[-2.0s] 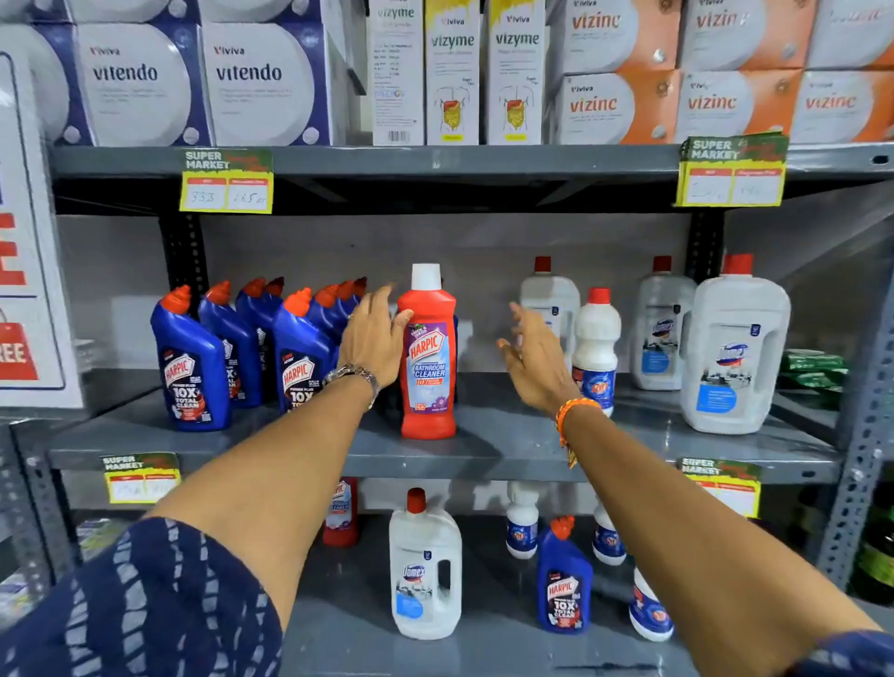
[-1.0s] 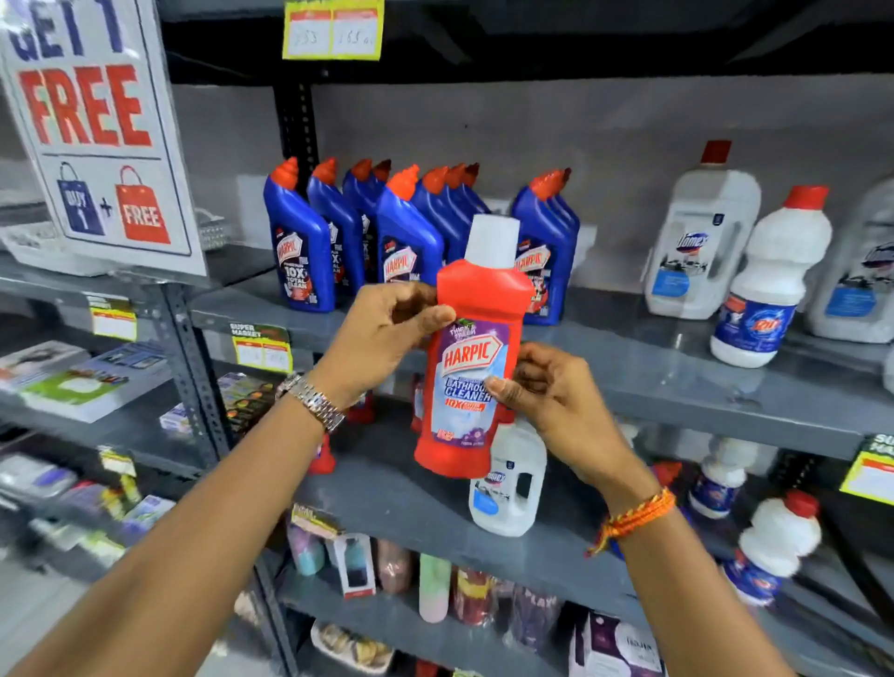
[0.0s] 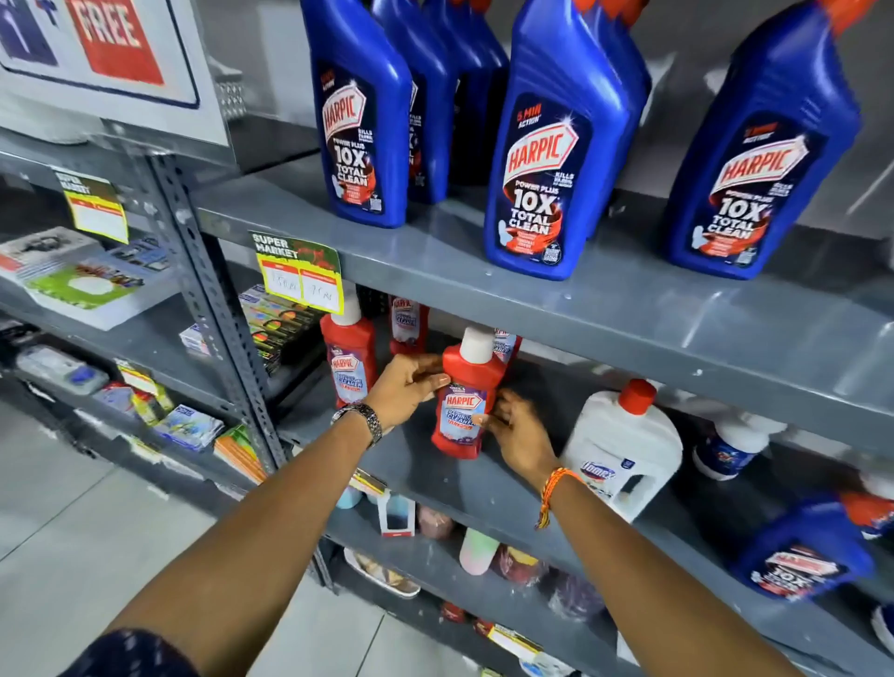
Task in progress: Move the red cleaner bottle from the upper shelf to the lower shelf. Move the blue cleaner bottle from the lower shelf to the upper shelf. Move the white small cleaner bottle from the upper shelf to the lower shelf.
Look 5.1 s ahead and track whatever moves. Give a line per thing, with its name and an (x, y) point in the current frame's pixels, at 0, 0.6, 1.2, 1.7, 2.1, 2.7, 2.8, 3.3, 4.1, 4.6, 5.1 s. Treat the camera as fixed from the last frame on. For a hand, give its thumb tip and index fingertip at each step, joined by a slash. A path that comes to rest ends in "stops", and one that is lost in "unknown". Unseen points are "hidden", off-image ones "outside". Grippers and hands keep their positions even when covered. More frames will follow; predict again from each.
blue Harpic cleaner bottle: (807, 549) (807, 549) (807, 549) (807, 549) (797, 546) outside outside (837, 191) (766, 193) (756, 189) (756, 189)
left hand: (441, 384)/(449, 370) (434, 395)/(443, 377) (524, 517)/(540, 502) (733, 602)/(723, 528) (744, 579)/(745, 549) (859, 596)/(849, 537) outside/(883, 499) (775, 287)/(766, 204) (707, 286)/(692, 226) outside outside
right hand: (491, 423)/(482, 405) (469, 433)/(469, 410) (686, 528)/(693, 499) (864, 569)/(889, 535) (824, 581)/(834, 544) outside outside outside (862, 192)/(839, 156) outside outside

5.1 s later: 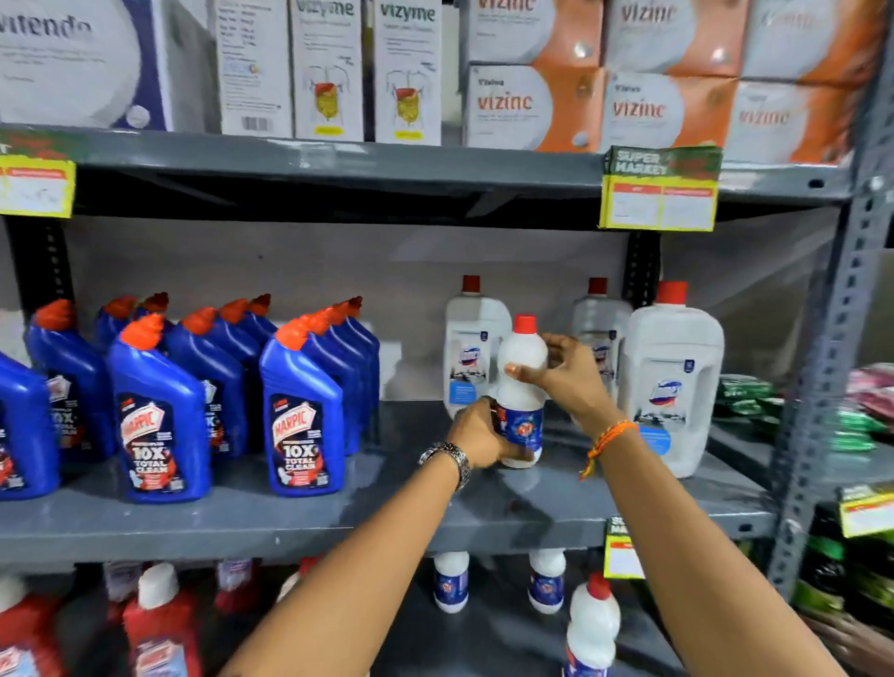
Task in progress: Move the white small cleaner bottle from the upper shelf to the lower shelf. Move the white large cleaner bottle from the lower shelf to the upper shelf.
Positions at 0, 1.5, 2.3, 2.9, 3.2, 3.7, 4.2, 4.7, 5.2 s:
small white Rin bottle: (521, 394) (477, 644) (474, 635) stops
large white Domex bottle: (295, 584) (295, 584) (295, 584) (319, 640) (316, 646) outside (459, 450) (499, 391) (497, 389)
left hand: (539, 461)/(505, 418) outside/(468, 670) outside outside/(294, 668) outside/(294, 675) outside (454, 557)/(425, 485) (502, 464)/(468, 428) (480, 483)/(475, 427)
right hand: (507, 371)/(533, 345) (468, 655)/(486, 606) (448, 632)/(480, 564) (322, 634)/(335, 585) (328, 633)/(338, 586) (341, 650)/(343, 589) (490, 360)/(471, 336) (521, 332)/(508, 318) (518, 456)/(524, 432)

